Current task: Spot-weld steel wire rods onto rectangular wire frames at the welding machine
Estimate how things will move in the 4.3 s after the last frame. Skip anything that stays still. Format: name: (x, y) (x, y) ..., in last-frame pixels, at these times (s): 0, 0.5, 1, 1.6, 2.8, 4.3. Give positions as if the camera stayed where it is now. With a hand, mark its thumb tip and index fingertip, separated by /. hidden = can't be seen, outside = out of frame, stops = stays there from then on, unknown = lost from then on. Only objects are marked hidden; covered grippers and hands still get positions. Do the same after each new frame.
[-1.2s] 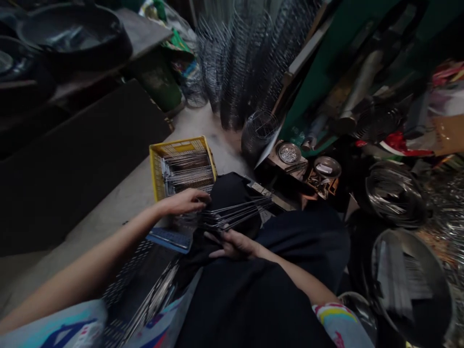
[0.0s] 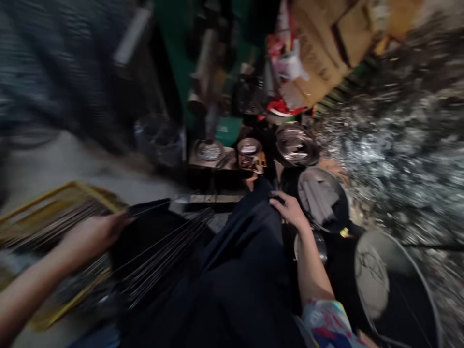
rectangular wire frame: (149, 217) hidden hidden (214, 232) (222, 216) (212, 207)
straight steel wire rod: hidden hidden hidden (315, 209) (207, 222) (219, 213)
right hand: (273, 202)/(271, 195) (313, 207)/(316, 208) (318, 209)/(318, 207) (313, 221)/(312, 211) (214, 279)/(202, 238) (229, 257)/(214, 226)

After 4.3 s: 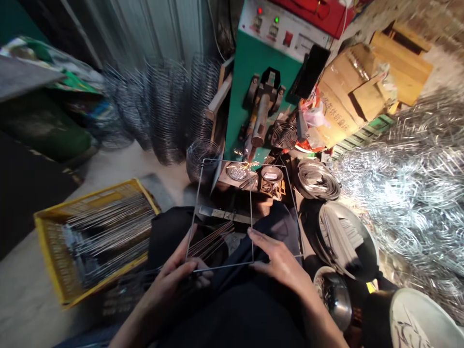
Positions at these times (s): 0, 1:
rectangular wire frame: (246, 215) (242, 144)
straight steel wire rod: (252, 220) (245, 141)
left hand: (200, 260)/(193, 230) (211, 165)/(204, 149)
right hand: (254, 265)/(248, 230) (253, 167)/(257, 153)

